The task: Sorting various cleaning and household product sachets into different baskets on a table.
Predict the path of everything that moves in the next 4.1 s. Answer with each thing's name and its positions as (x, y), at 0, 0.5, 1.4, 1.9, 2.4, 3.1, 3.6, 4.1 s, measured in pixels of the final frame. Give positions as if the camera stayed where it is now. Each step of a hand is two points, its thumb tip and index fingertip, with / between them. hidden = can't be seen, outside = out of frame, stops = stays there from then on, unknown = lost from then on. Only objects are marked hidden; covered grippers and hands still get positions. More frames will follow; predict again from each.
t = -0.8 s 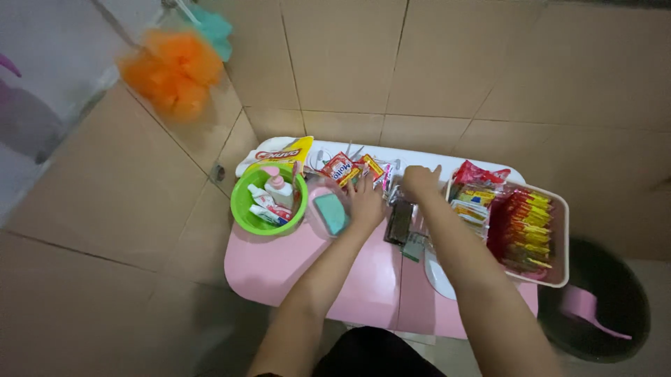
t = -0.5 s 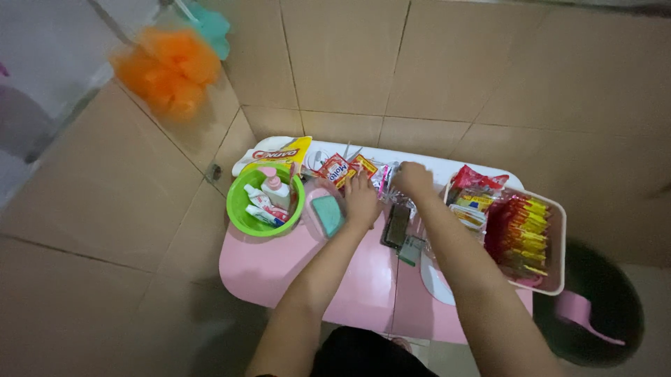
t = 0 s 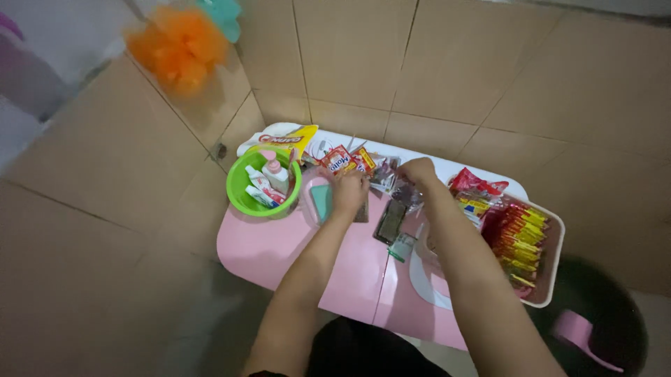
white Molto sachet strip: (398, 182) (402, 189) (410, 177) (415, 179) (422, 178) (441, 196) (470, 231) (462, 220)
left hand: (364, 179)/(362, 179) (388, 186)/(383, 168) (369, 174)/(387, 167) (387, 170)/(404, 161) (388, 161)/(406, 161) (432, 194)/(434, 166) (464, 236)/(468, 216) (447, 246)/(446, 245)
right hand: (397, 175)/(406, 180) (386, 158)/(390, 162) (418, 169)/(417, 166) (432, 198)/(408, 187) (462, 178)/(452, 162) (454, 199)/(456, 184) (467, 245)/(470, 231) (465, 242)/(465, 233)

